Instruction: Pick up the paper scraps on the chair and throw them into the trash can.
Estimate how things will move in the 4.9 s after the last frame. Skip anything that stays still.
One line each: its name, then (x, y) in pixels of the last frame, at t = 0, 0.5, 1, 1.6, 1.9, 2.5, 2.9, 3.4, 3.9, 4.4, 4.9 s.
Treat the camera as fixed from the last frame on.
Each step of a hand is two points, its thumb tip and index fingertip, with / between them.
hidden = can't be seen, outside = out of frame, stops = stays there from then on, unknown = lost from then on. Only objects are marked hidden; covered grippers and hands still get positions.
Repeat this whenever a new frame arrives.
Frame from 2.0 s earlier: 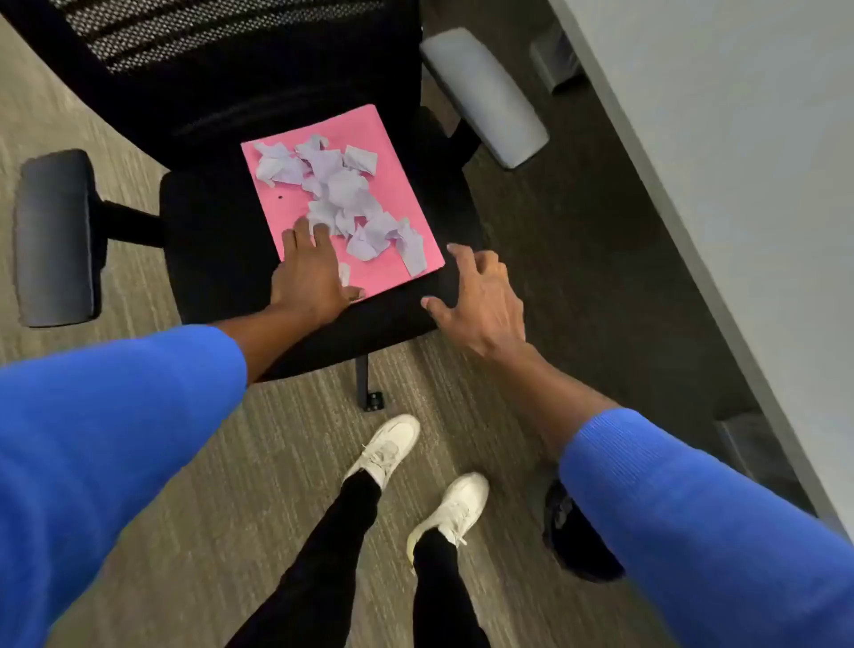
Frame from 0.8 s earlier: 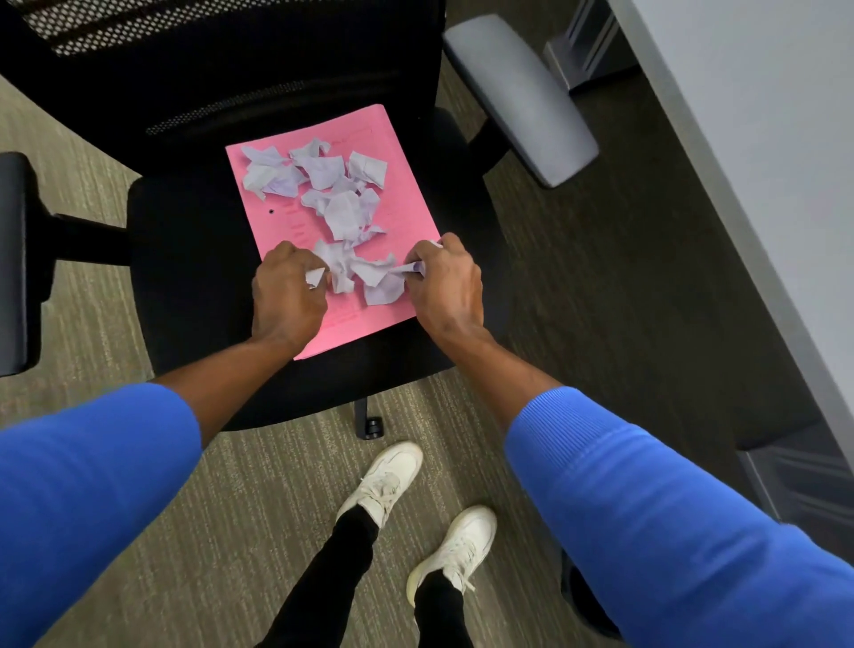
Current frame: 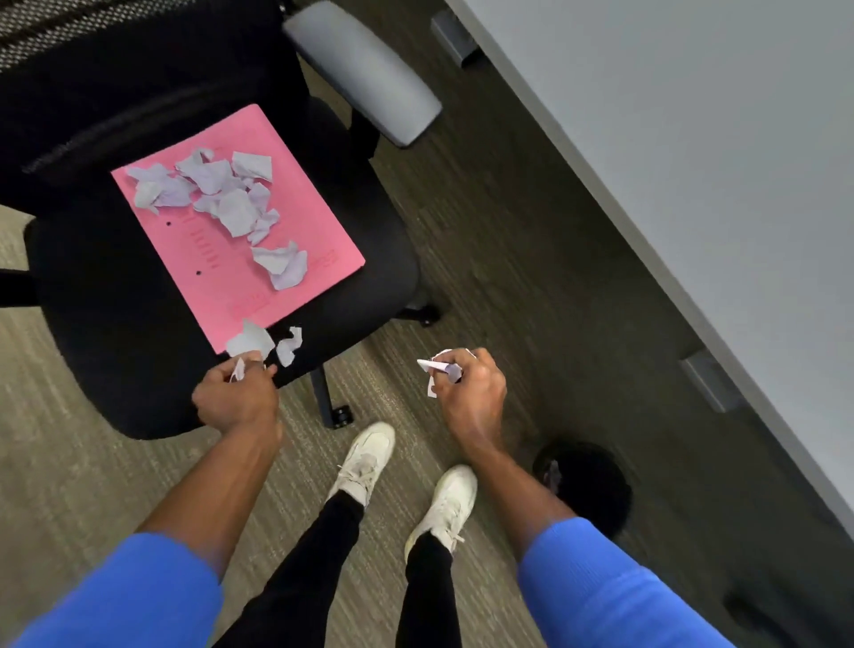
bunch of white paper scraps: (247, 347) (274, 338) (454, 389) (603, 475) (604, 484) hidden hidden hidden hidden hidden hidden
bunch of white paper scraps: (439, 371) (420, 418) (514, 464) (616, 509) (615, 499) hidden hidden hidden hidden hidden hidden
bunch of white paper scraps: (282, 265) (282, 265) (282, 265) (282, 265) (282, 265) (282, 265) (282, 265) (282, 265) (282, 265) (257, 200) (280, 217)
small twisted paper scrap: (290, 346) (375, 372) stops
left hand: (256, 358)/(247, 357) (291, 346)/(267, 354) (455, 400)/(443, 396) (600, 491)/(586, 478) (637, 512)/(608, 495) (571, 473)/(558, 474) (492, 391)/(481, 398) (320, 258)/(317, 264) (255, 223)/(194, 145) (233, 223)/(231, 195) (222, 211)/(227, 208)
right hand: (440, 376)/(436, 363) (420, 421)/(420, 408) (513, 461)/(512, 455) (619, 510)/(622, 517) (622, 510)/(620, 509) (583, 495)/(587, 491) (520, 405)/(526, 385) (362, 308)/(379, 272) (257, 281)/(251, 193) (262, 235)/(249, 198) (283, 229)/(278, 214)

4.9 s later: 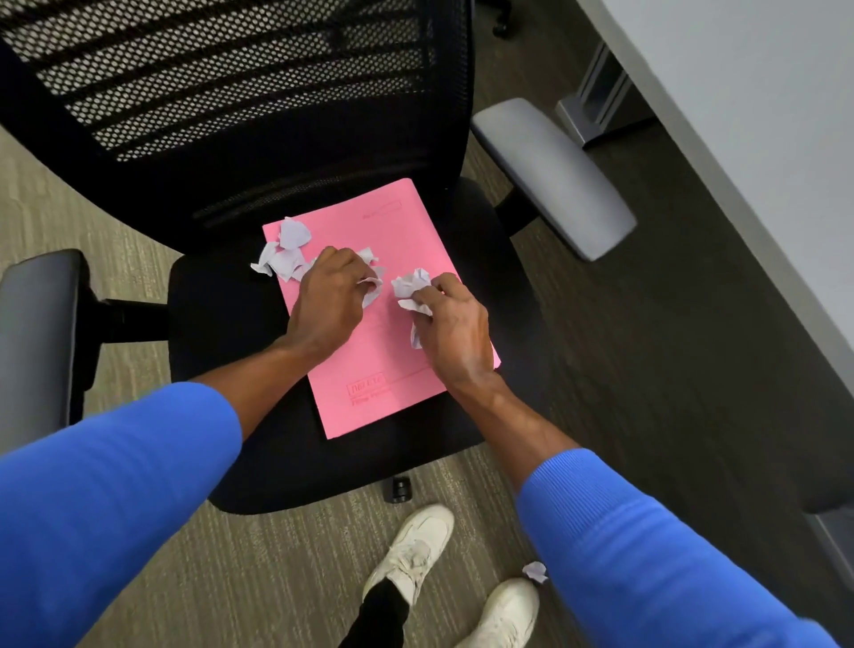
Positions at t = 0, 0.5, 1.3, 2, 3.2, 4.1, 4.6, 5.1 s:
bunch of white paper scraps: (368, 278) (424, 327) (642, 555) outside hidden hidden hidden hidden
bunch of white paper scraps: (415, 297) (474, 344) (664, 587) outside hidden hidden hidden hidden
small twisted paper scrap: (442, 443) (442, 443) (442, 443) (442, 443) (442, 443) (472, 460) (490, 470) (501, 476)
small white paper scrap: (535, 572) (535, 572) (535, 572) (535, 572) (535, 572) (535, 572) (535, 568) (541, 525)
left hand: (363, 284)/(367, 281) (421, 334)/(423, 332) (643, 560)/(649, 561) outside (522, 542)/(507, 543) (449, 452)/(447, 437) (486, 466)/(491, 468) (495, 474)/(501, 480)
right hand: (422, 314)/(420, 297) (474, 357)/(481, 344) (676, 607)/(688, 604) outside (578, 601)/(585, 585) (542, 555)/(541, 549) (528, 569)/(545, 554) (539, 525)/(543, 502)

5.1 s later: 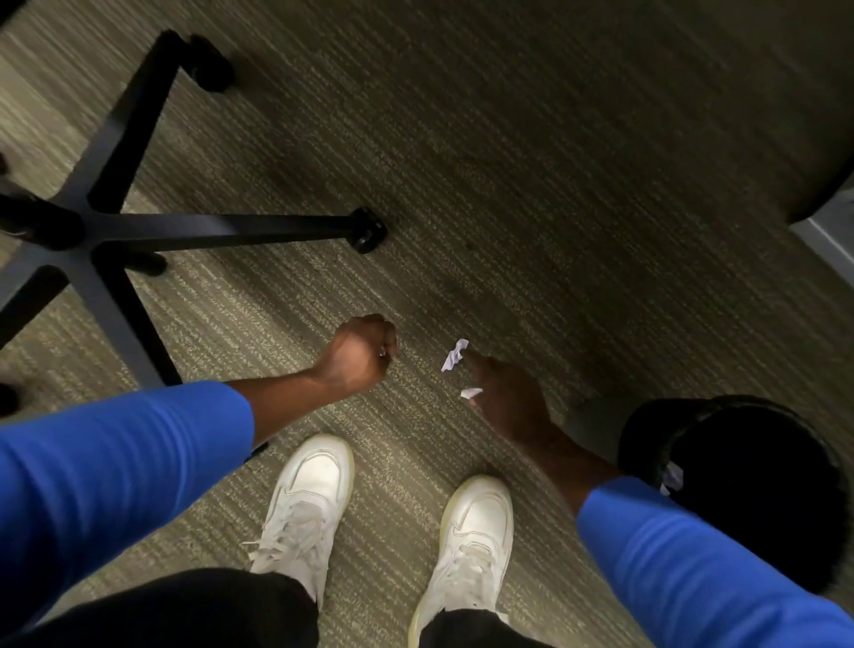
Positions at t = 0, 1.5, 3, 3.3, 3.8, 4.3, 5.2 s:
small crumpled paper scrap: (455, 354) (460, 371) hidden hidden hidden hidden hidden
left hand: (372, 353)/(385, 356) (412, 347)/(404, 337) (772, 593)/(739, 583) (726, 518)/(698, 526) unknown
right hand: (469, 395)/(464, 361) (458, 385)/(470, 379) (846, 630)/(853, 603) (813, 557)/(811, 496) unknown

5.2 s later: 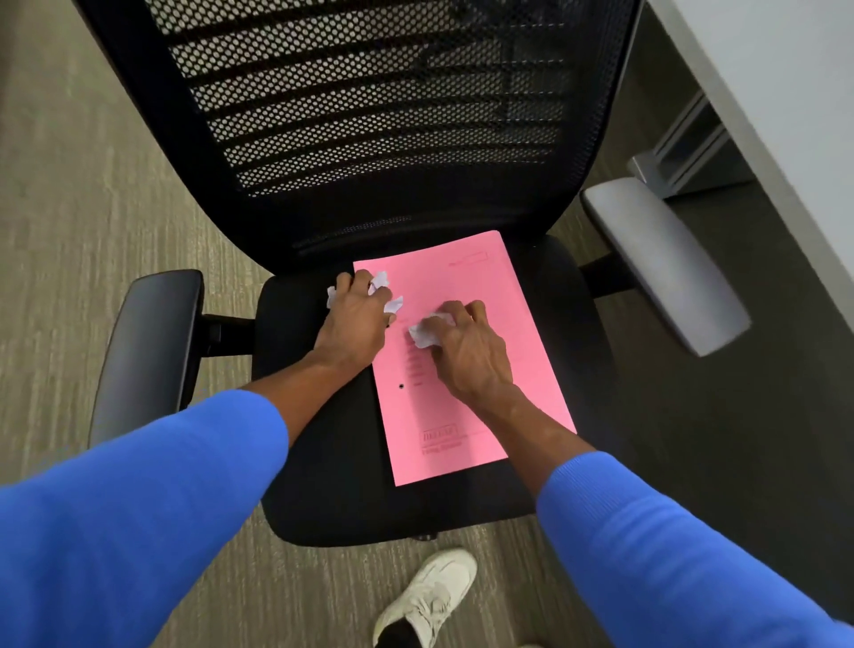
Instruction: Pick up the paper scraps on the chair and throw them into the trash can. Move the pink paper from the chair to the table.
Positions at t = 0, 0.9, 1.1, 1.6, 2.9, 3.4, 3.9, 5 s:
bunch of white paper scraps: (371, 291) (485, 369) (557, 433) outside hidden hidden hidden hidden
bunch of white paper scraps: (427, 331) (518, 431) (584, 504) outside hidden hidden hidden hidden
left hand: (384, 314)/(383, 294) (474, 386)/(487, 375) (543, 455)/(556, 447) outside outside outside (624, 571)/(611, 581) (393, 404)/(376, 390)
right hand: (435, 342)/(429, 324) (522, 436)/(520, 424) (586, 522)/(586, 510) outside outside outside (659, 592)/(655, 578) (537, 435)/(553, 417)

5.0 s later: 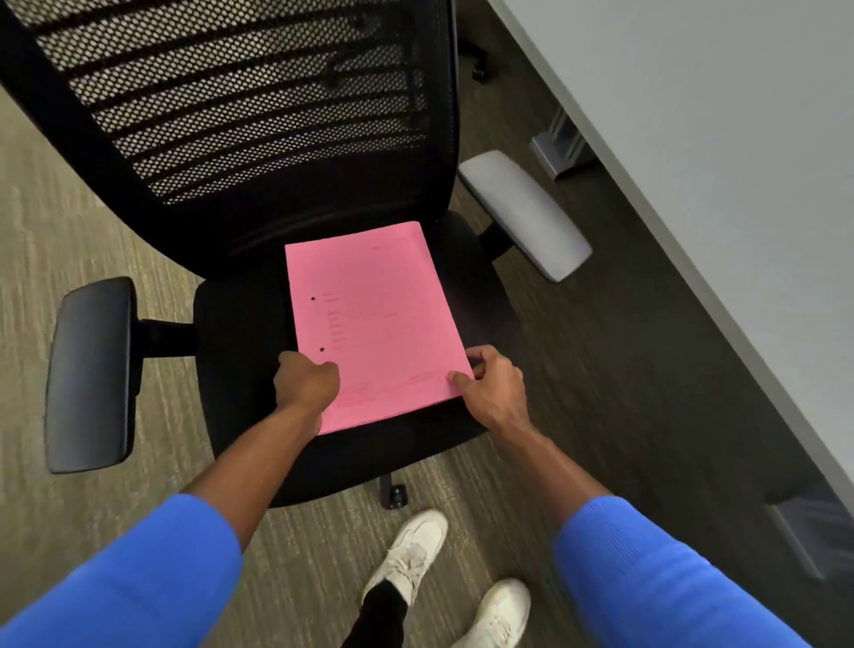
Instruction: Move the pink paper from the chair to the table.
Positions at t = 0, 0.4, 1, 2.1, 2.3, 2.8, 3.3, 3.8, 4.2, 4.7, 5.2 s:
pink paper folder: (374, 325) (391, 370) (540, 429) outside outside outside outside outside outside outside outside
left hand: (328, 368)/(313, 361) (325, 416)/(323, 404) (447, 512)/(426, 461) (817, 415)/(789, 343) (819, 287)/(801, 229) outside outside outside outside outside outside
right hand: (454, 372)/(467, 356) (479, 418)/(491, 404) (697, 492)/(705, 475) outside outside outside outside outside outside outside outside

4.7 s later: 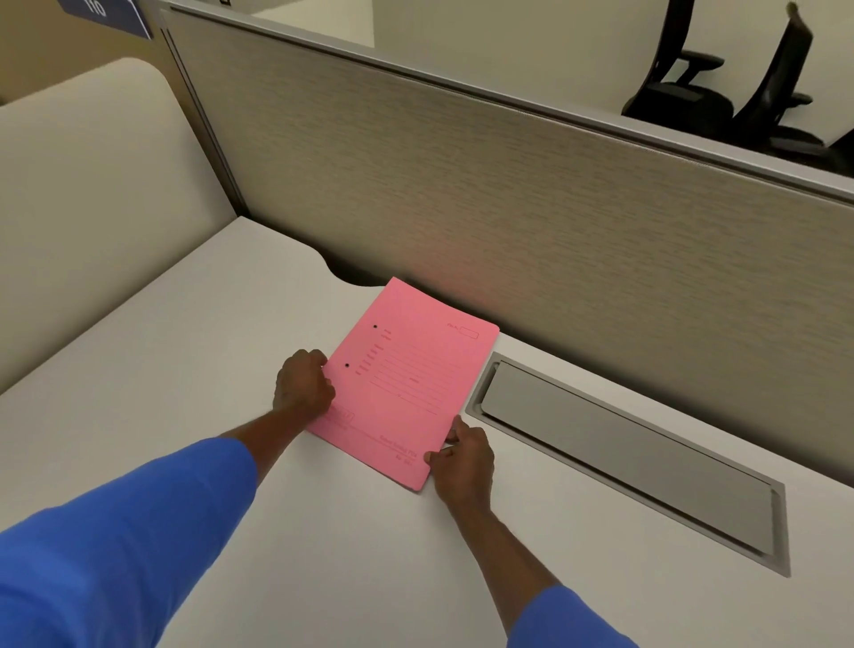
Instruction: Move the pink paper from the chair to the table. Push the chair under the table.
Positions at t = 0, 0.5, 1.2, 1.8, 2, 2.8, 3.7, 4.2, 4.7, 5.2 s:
left hand: (322, 381)/(323, 365) (331, 385)/(312, 373) outside outside outside unknown
right hand: (431, 454)/(440, 421) (432, 461)/(452, 428) outside outside outside unknown

